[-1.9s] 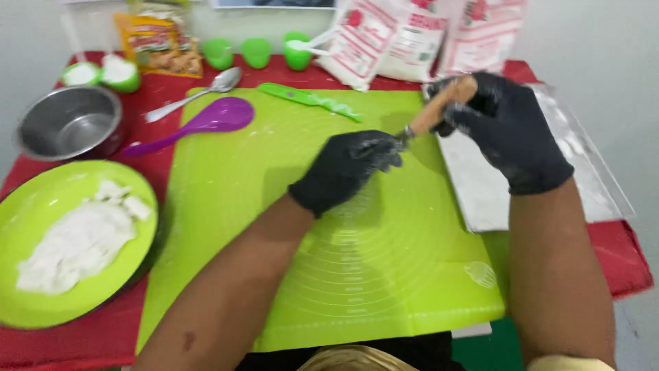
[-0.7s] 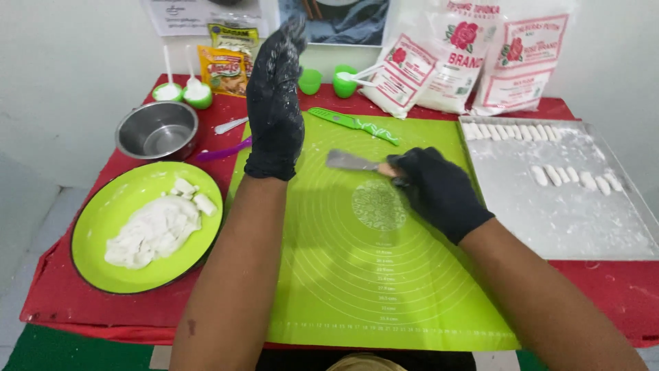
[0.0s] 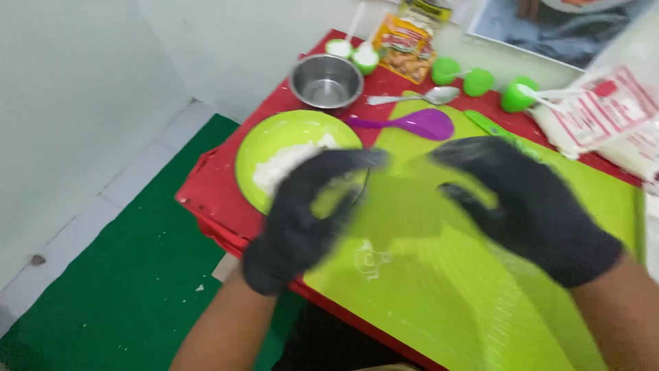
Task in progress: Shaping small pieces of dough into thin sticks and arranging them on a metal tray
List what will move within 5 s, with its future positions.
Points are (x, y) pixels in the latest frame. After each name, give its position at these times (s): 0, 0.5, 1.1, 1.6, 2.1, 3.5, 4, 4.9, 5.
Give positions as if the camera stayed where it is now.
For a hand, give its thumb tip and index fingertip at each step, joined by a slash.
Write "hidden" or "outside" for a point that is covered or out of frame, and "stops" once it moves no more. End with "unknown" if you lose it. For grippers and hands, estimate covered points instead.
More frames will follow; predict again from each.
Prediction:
left hand: (361, 188)/(375, 163) (263, 140)/(266, 119) (261, 148)/(272, 124) (263, 148)/(270, 123) (262, 149)/(269, 124) stops
right hand: (443, 193)/(436, 159) (271, 197)/(261, 173) (299, 203)/(275, 176) (298, 196)/(281, 174) (297, 198)/(295, 186) (304, 186)/(290, 174) (308, 184)/(298, 182) (305, 179)/(302, 183) (302, 169)/(303, 176)

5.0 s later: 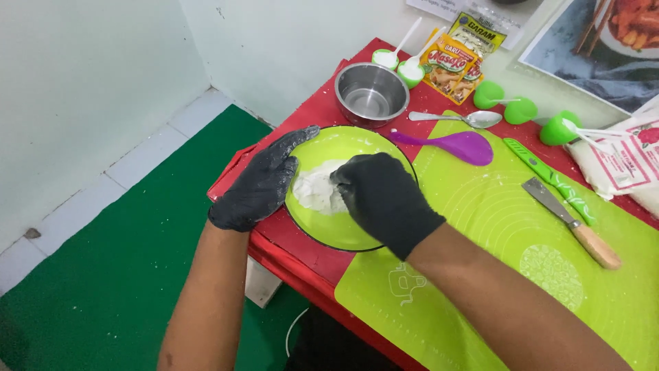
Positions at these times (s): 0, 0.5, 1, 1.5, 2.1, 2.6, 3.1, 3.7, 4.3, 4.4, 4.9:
small piece of white dough: hidden hidden hidden (397, 163) (371, 162) (355, 162) (355, 164) (423, 189) (617, 255) hidden hidden
left hand: (305, 160)/(317, 135) (304, 158)/(316, 133) (302, 162)/(315, 136) (305, 160)/(314, 133) (306, 157)/(314, 130) (344, 178)/(336, 158) (347, 174)/(341, 161) (392, 175)/(380, 144) (629, 194)/outside (634, 201)/outside (563, 188)/(611, 193)
right hand: (344, 182)/(343, 189) (345, 189)/(338, 174) (348, 181)/(344, 166) (389, 172)/(385, 147) (377, 157)/(368, 149) (373, 153)/(356, 145) (355, 169)/(349, 154) (430, 187)/(410, 175) (603, 251)/(595, 232) (588, 244)/(596, 225) (559, 251)/(559, 202)

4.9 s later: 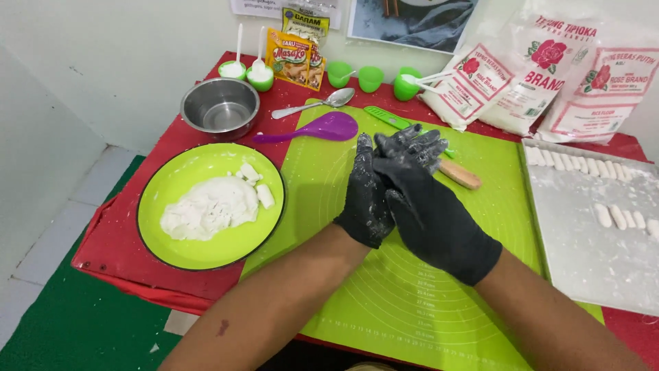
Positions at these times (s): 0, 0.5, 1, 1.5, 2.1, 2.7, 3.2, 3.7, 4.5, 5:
small piece of white dough: hidden hidden hidden hidden (382, 195) (402, 185) (421, 176) (432, 157) hidden hidden
left hand: (382, 134)/(412, 126) (362, 133)/(382, 113) (344, 124)/(368, 113) (378, 115)/(420, 108) (337, 126)/(357, 104) (402, 138)/(429, 124) (392, 128)/(411, 111) (450, 166)/(439, 147) (380, 127)/(404, 112) (415, 177)/(433, 157)
right hand: (383, 189)/(368, 148) (375, 181)/(375, 140) (373, 188)/(358, 160) (365, 203)/(369, 142) (372, 209)/(372, 177) (420, 113)/(446, 66) (401, 192)/(413, 161) (427, 172)/(436, 144) (389, 205)/(382, 170) (445, 170)/(434, 157)

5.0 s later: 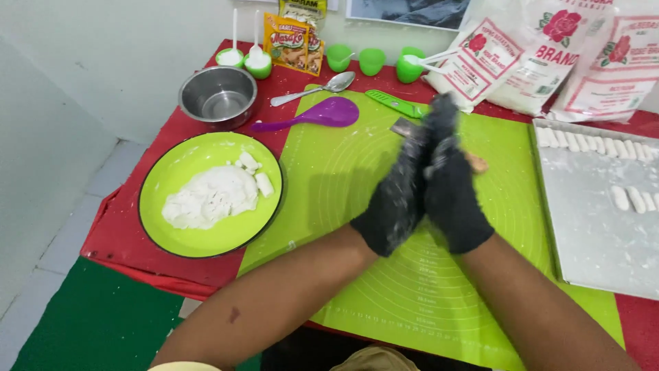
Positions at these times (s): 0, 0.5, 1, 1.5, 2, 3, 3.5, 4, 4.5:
small piece of white dough: hidden (440, 156) (448, 149) (445, 141) (450, 157) (457, 161) (461, 162) (435, 184) (425, 180)
left hand: (421, 164)/(441, 142) (388, 106)/(406, 79) (452, 149)/(443, 124) (447, 143)/(442, 126) (446, 151)/(442, 128) (395, 135)/(402, 103) (354, 103)/(373, 74) (359, 102)/(376, 75) (361, 100)/(382, 76)
right hand: (456, 156)/(444, 143) (422, 155)/(422, 139) (431, 147)/(460, 114) (436, 159)/(454, 132) (438, 162)/(458, 136) (377, 174)/(373, 140) (457, 162)/(446, 148) (433, 195)/(422, 167) (438, 198)/(420, 174)

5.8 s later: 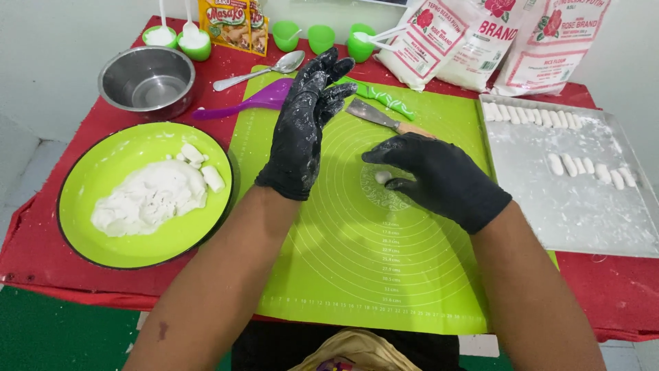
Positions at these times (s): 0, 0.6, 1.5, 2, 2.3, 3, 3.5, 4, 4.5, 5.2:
small piece of white dough: (383, 177) (378, 180) (377, 181) (378, 164) (380, 162) (382, 160) (384, 158) (376, 190) (374, 170) (374, 170)
left hand: (313, 78)/(332, 54) (337, 89)/(347, 68) (346, 90)/(353, 78) (345, 94)/(360, 78) (310, 88)/(341, 62) (356, 110)/(363, 82) (312, 91)/(321, 61) (320, 85)/(326, 56) (332, 85)/(336, 62) (354, 144)/(345, 125)
right hand: (382, 182)/(365, 159) (381, 190)/(367, 162) (374, 183)/(367, 170) (372, 171)/(361, 154) (342, 172)/(331, 135) (364, 147)/(345, 123) (384, 164)/(370, 142) (377, 197)/(361, 184) (391, 181)/(371, 156) (429, 236)/(416, 203)

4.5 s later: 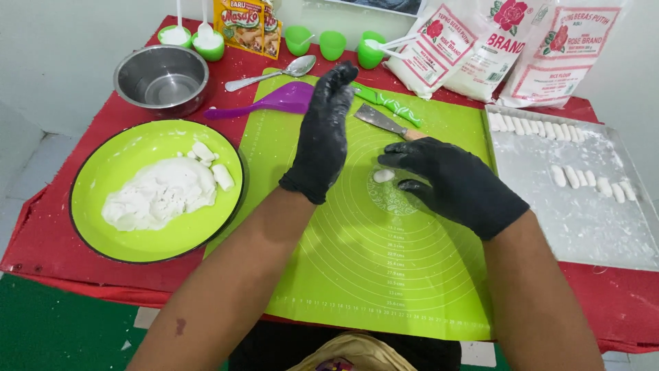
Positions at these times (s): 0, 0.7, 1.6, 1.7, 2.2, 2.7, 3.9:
small piece of white dough: (383, 175) (383, 175) (365, 163) (371, 169) (404, 204) hidden hidden
left hand: (346, 91)/(351, 68) (362, 149)/(354, 130) (316, 73)/(313, 39) (315, 74)/(315, 39) (321, 75)/(322, 46) (314, 72)/(314, 38) (319, 74)/(323, 41)
right hand: (400, 187)/(381, 161) (436, 242)/(425, 209) (344, 114)/(337, 69) (349, 172)/(340, 127) (425, 247)/(419, 196) (329, 157)/(312, 132) (380, 231)/(368, 175)

